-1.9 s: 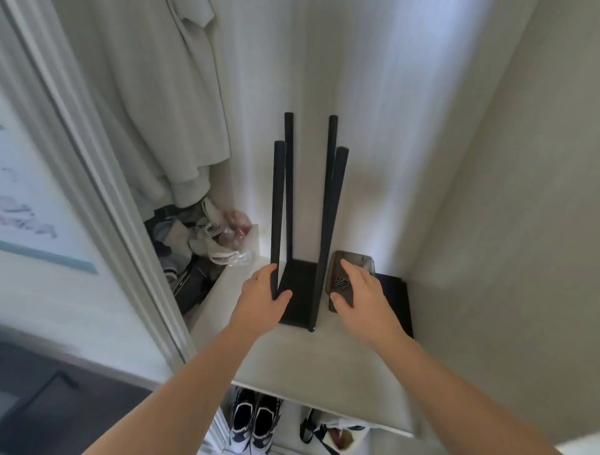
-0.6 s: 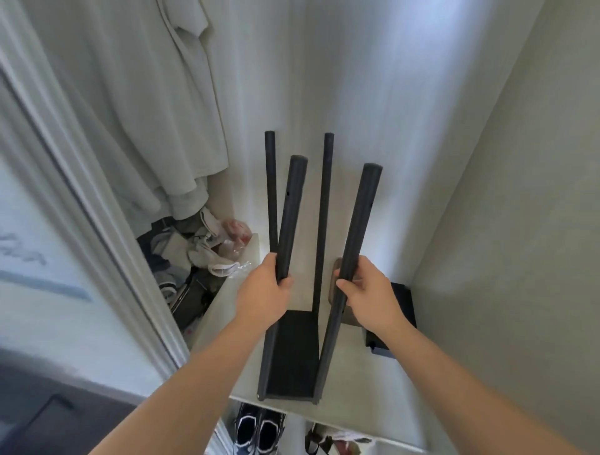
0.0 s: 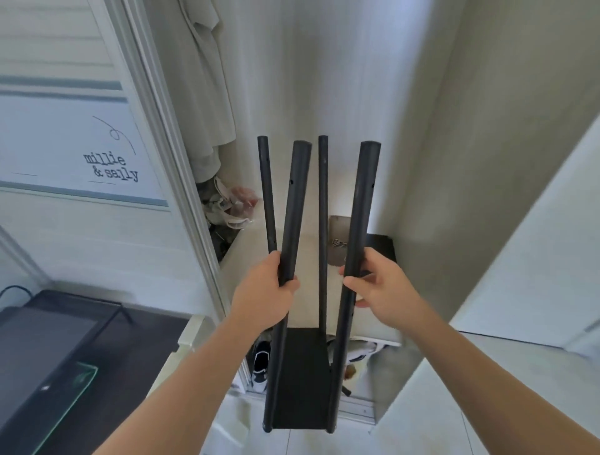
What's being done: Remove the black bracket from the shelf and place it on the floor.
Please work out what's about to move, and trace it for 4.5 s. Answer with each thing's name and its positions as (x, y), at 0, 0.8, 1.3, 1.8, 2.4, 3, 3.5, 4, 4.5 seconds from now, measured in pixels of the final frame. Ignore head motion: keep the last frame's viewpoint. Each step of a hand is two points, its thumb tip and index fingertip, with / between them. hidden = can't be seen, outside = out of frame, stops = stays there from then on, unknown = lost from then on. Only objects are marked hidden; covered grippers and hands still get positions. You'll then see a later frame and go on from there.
black four-post bracket: (302, 361) outside outside outside outside outside outside outside outside
left hand: (297, 275)/(292, 267) outside unknown
right hand: (346, 277)/(341, 259) outside outside unknown

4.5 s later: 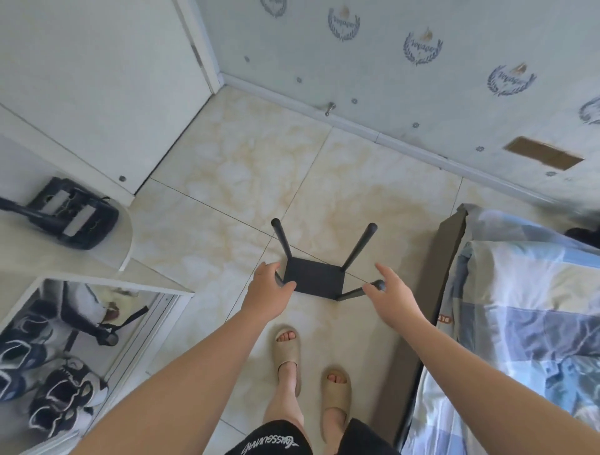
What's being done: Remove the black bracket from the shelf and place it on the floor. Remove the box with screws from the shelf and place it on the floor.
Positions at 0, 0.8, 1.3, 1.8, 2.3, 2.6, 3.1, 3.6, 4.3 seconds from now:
left hand: (292, 281)/(279, 262) (21, 427)/outside outside outside outside outside outside outside outside
right hand: (366, 281)/(376, 260) (44, 426)/outside outside outside outside outside outside outside outside

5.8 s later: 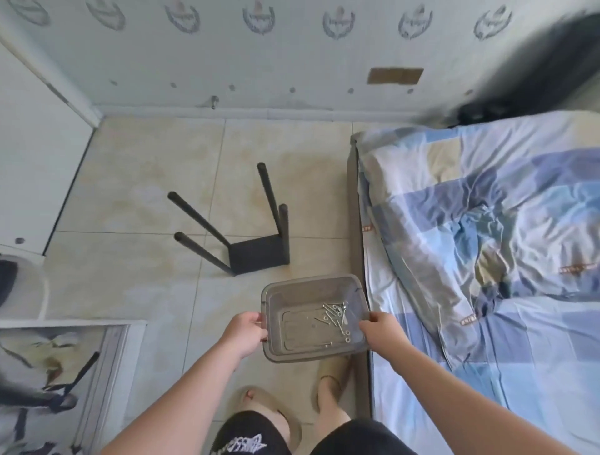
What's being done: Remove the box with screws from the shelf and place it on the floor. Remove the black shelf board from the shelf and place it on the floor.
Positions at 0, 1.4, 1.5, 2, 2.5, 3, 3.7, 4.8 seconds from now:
translucent plastic box with screws: (314, 318) (309, 276) stops
left hand: (263, 336)/(268, 324) (295, 290)/(282, 282) (300, 289)/(288, 282) (306, 296)/(286, 279) (120, 352)/(82, 328) outside outside outside
right hand: (365, 328)/(363, 335) (331, 279)/(338, 270) (331, 281)/(337, 270) (333, 302)/(333, 272) (166, 349)/(155, 291) outside outside outside

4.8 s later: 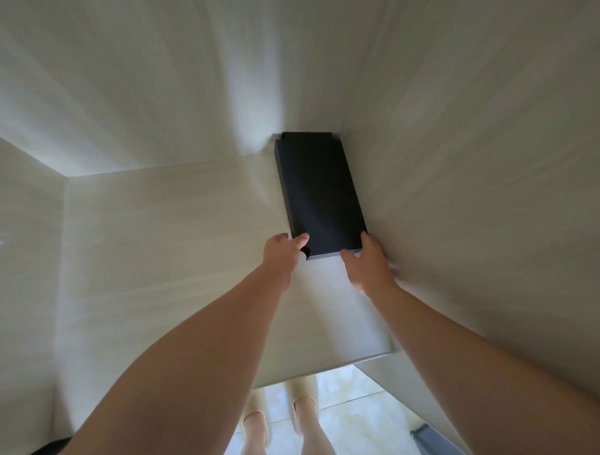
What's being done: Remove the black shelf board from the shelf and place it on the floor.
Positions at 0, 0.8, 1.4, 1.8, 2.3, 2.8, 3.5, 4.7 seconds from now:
black notched shelf board: (320, 192) (300, 288) (312, 425) outside outside outside outside outside
black notched shelf board: (324, 256) (287, 396) outside outside outside outside outside outside
left hand: (306, 238)/(302, 241) (249, 345)/(251, 345) outside outside outside outside outside outside
right hand: (344, 248)/(364, 231) (356, 327)/(373, 315) outside outside outside outside outside outside

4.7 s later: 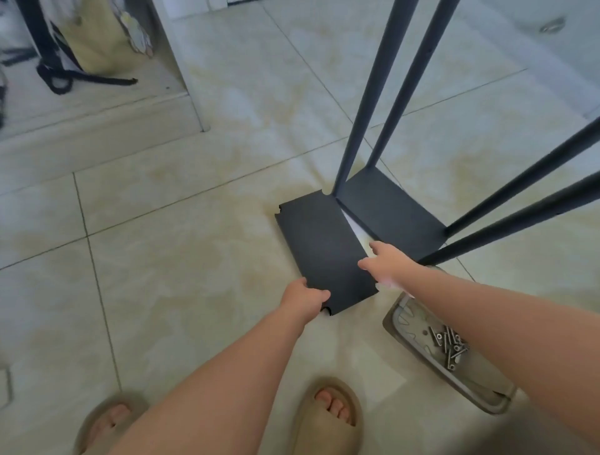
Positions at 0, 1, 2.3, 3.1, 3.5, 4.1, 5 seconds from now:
black four-post bracket: (390, 212) (425, 204) (141, 303) (124, 313) (139, 304) (160, 283) (160, 283)
left hand: (324, 293)/(308, 281) outside unknown
right hand: (363, 259)/(371, 243) outside unknown

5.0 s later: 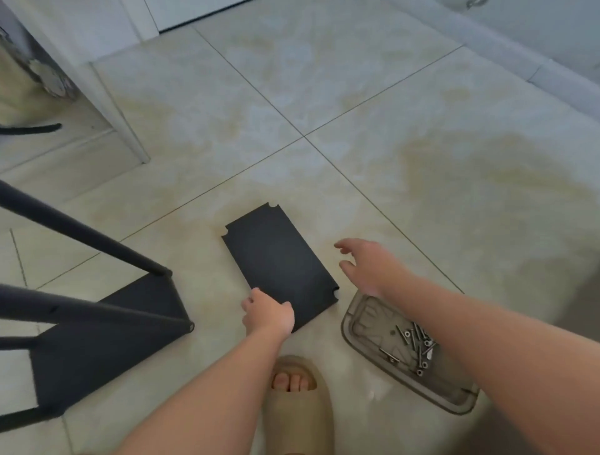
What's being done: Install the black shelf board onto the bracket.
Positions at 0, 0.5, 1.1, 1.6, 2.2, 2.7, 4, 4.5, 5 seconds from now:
black four-post bracket: (108, 333) (108, 333) (108, 333) (108, 333) (108, 333) (108, 333) (82, 351) (82, 357) (89, 347)
black notched shelf board: (279, 263) (278, 257) (342, 106) hidden hidden hidden hidden hidden hidden
left hand: (283, 302)/(255, 291) (276, 291)/(256, 281) (248, 222)/(236, 131) unknown
right hand: (343, 259)/(336, 242) (310, 266)/(312, 265) (422, 132)/(410, 140) unknown

